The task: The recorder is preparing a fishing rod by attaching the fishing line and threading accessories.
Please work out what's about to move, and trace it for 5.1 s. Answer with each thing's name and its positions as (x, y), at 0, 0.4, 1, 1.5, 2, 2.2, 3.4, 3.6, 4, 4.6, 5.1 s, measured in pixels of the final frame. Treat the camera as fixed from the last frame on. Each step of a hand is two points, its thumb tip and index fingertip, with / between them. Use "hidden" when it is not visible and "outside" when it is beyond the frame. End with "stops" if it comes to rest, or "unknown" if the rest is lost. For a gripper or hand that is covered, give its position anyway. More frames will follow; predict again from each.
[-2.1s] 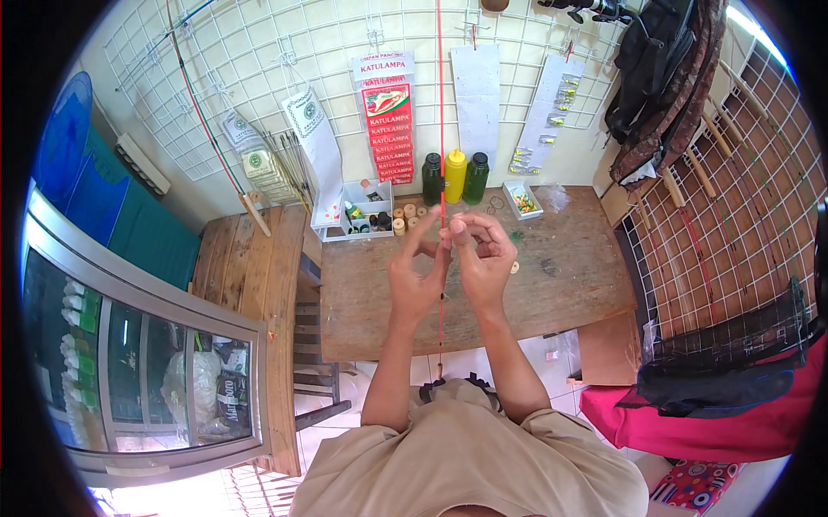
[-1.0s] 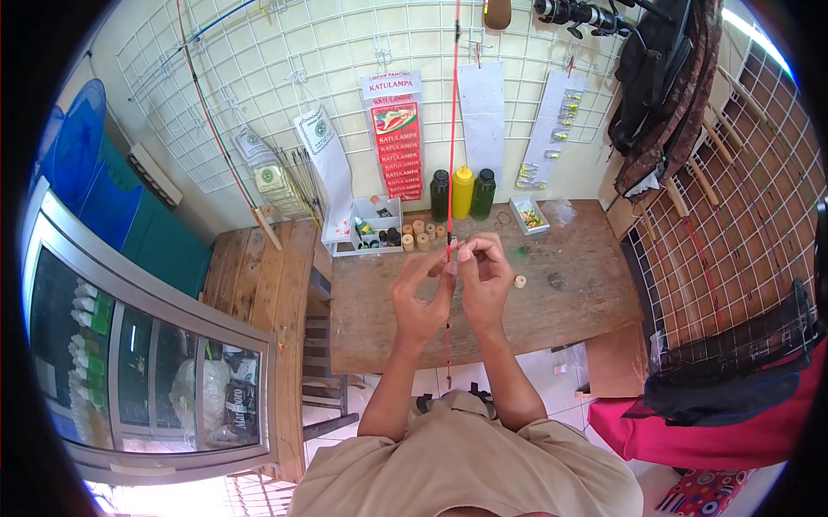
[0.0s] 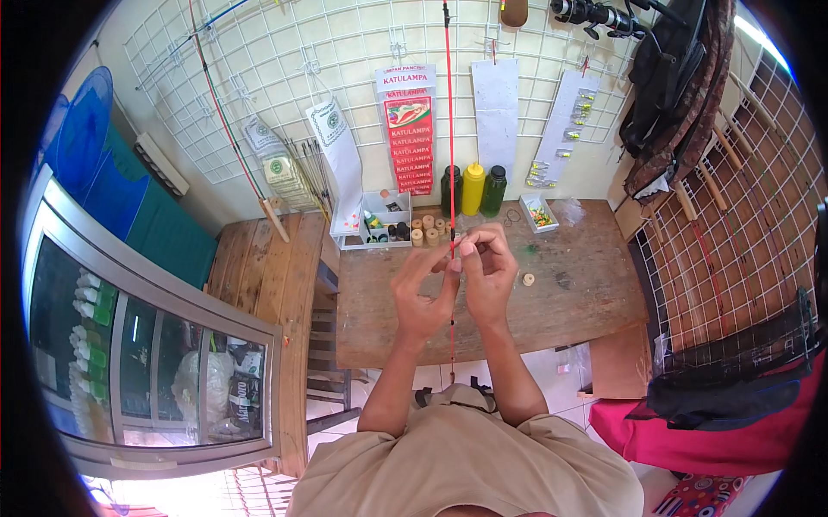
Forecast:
thin red fishing rod: (453, 226) (453, 230) (465, 236) (478, 241) (491, 234) (491, 237) (482, 258) (485, 261) (483, 264) (474, 260) (476, 255)
left hand: (454, 265)/(452, 243) (450, 271)/(450, 253) (456, 277)/(458, 262) (467, 273)/(469, 255) (477, 283)/(479, 270) (478, 290)/(479, 278) (483, 223)/(475, 207) (483, 234)/(477, 221) (484, 238)/(479, 223) (476, 236)/(471, 224) (475, 233)/(472, 222)
right hand: (461, 244)/(463, 244) (456, 250)/(460, 239) (464, 250)/(471, 237) (483, 242)/(480, 232) (500, 239)/(495, 236) (499, 248)/(496, 246) (489, 276)/(489, 275) (504, 251)/(503, 246) (494, 245)/(498, 231) (484, 243)/(488, 232) (486, 238)/(488, 228)

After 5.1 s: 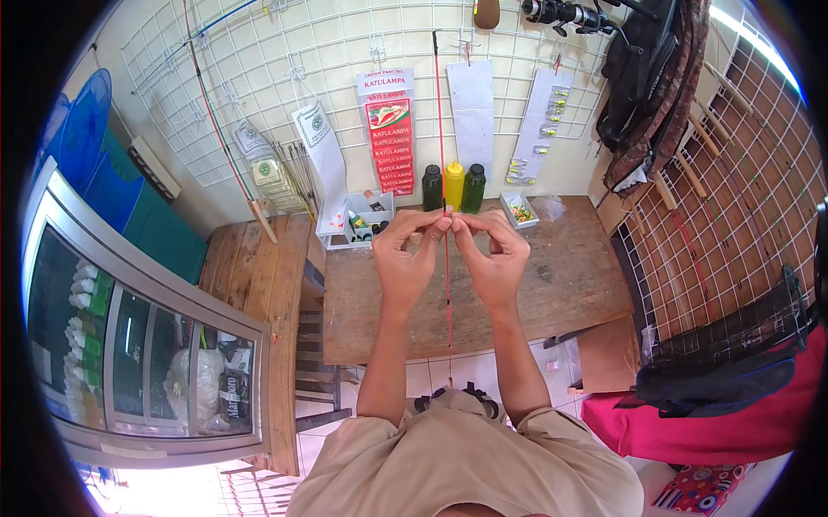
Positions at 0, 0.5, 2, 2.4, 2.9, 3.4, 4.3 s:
thin red fishing rod: (448, 243) (442, 248) (458, 253) (457, 258) (456, 271) (468, 280) (471, 283)
left hand: (446, 222)/(443, 211) (442, 227)/(438, 219) (444, 205)/(443, 199) (453, 196)/(448, 195) (454, 202)/(450, 200) (465, 225)/(458, 212) (469, 235)/(464, 237)
right hand: (456, 226)/(458, 216) (450, 225)/(451, 211) (458, 207)/(457, 201) (451, 211)/(448, 206) (451, 235)/(448, 227) (465, 240)/(463, 233) (469, 249)/(467, 235)

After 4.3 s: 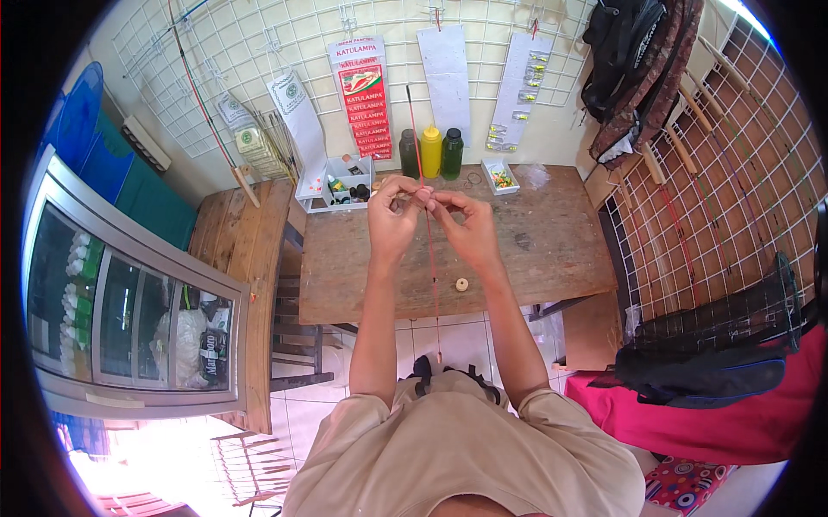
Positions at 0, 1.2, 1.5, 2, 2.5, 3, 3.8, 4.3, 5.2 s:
thin red fishing rod: (430, 240) (425, 251) (426, 248) (423, 235) (420, 225) (415, 224) (416, 224) (418, 228) (433, 250)
small cream spool of fishing line: (462, 284) (463, 260) (461, 250) (470, 230) (465, 214) (464, 207) (468, 203) stops
left hand: (428, 192)/(424, 194) (423, 198)/(418, 202) (420, 193)/(413, 198) (414, 182)/(409, 184) (414, 173)/(410, 177) (410, 173)/(406, 177) (411, 178)/(406, 182) (417, 181)/(411, 186) (434, 204)/(430, 208)
right hand: (427, 206)/(427, 193) (462, 264)/(460, 250) (459, 255)/(454, 241) (458, 233)/(458, 221) (456, 221)/(455, 209) (456, 218)/(453, 200) (462, 216)/(462, 198) (461, 213)/(463, 197) (461, 207)/(464, 191)

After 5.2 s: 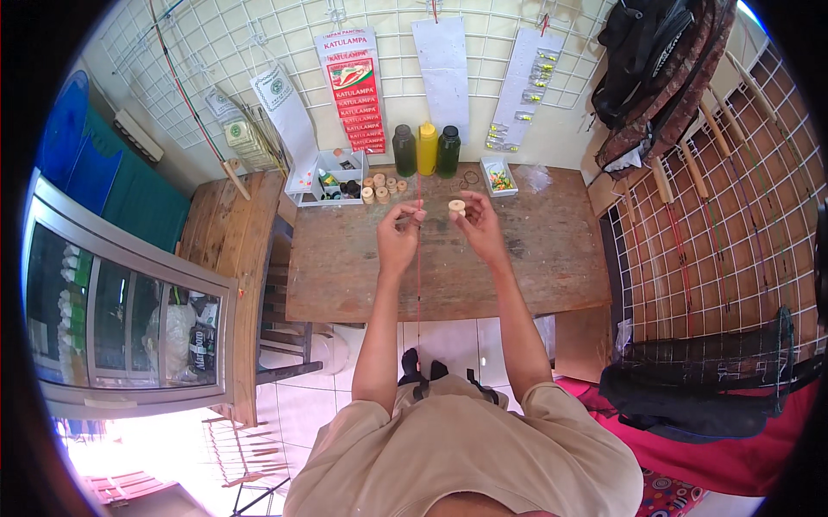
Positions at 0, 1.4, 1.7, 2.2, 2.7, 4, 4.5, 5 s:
thin red fishing rod: (419, 258) (403, 244) (403, 242) (401, 244) (412, 241) (438, 254) (419, 261) (415, 271)
small cream spool of fishing line: (457, 207) (455, 196) (469, 196) (471, 206) (479, 211) (480, 201) stops
left hand: (423, 211)/(419, 213) (397, 193)/(396, 196) (397, 190)/(395, 193) (392, 191)/(390, 195) (403, 187)/(402, 190) (429, 209)/(426, 212) (414, 213)/(413, 216) (416, 224)/(415, 219)
right hand: (452, 213)/(457, 196) (447, 201)/(452, 194) (456, 194)/(460, 189) (458, 207)/(464, 201) (472, 208)/(474, 204) (444, 214)/(441, 203) (450, 229)/(444, 222) (412, 229)/(411, 213)

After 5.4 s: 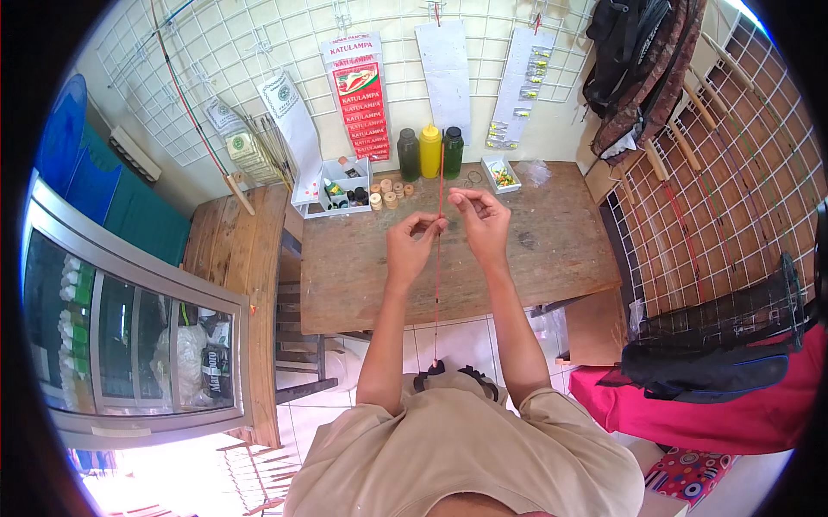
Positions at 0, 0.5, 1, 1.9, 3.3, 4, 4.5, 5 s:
thin red fishing rod: (437, 261) (443, 260) (439, 259) (448, 267) (433, 274) (428, 276) (426, 283) (427, 285)
left hand: (442, 224)/(439, 219) (446, 238)/(442, 232) (420, 192)/(417, 181) (446, 190)/(439, 176) (433, 206)/(433, 194) (432, 208)/(430, 189) (425, 211)/(423, 196) (419, 215)/(418, 204)
right hand: (452, 200)/(452, 193) (448, 182)/(450, 178) (435, 190)/(437, 189) (457, 194)/(459, 186) (442, 195)/(443, 183) (468, 171)/(462, 168) (478, 179)/(471, 175) (457, 180)/(451, 176)

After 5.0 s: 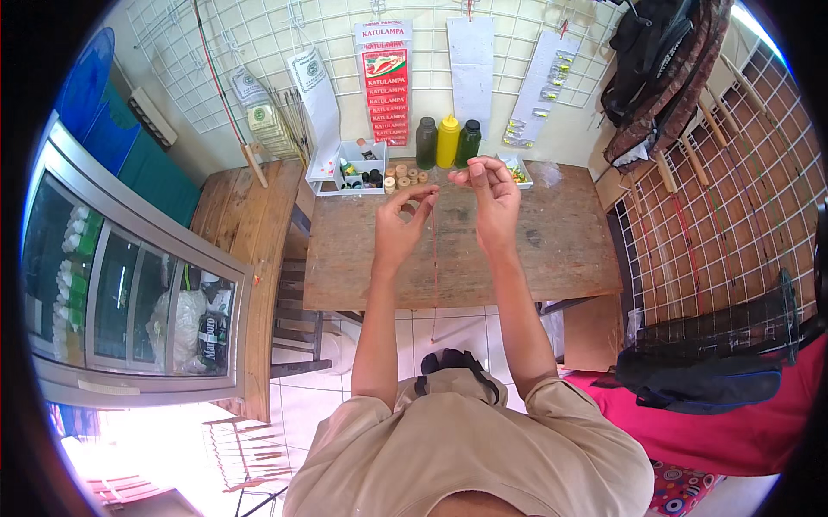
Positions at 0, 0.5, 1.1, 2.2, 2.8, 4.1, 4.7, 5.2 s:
thin red fishing rod: (435, 268) (422, 268) (415, 269) (426, 242) hidden hidden hidden hidden
left hand: (434, 198)/(434, 187) (415, 200)/(414, 187) (417, 206)/(418, 196) (433, 208)/(439, 197) (427, 204)/(433, 194) (345, 169)/(345, 162) (328, 189)/(327, 180) (333, 188)/(332, 181)
right hand: (475, 166)/(470, 162) (444, 166)/(439, 162) (432, 166)/(431, 162) (448, 152)/(444, 150) (432, 154)/(427, 156) (383, 170)/(384, 164) (353, 184)/(351, 174) (350, 185)/(346, 175)

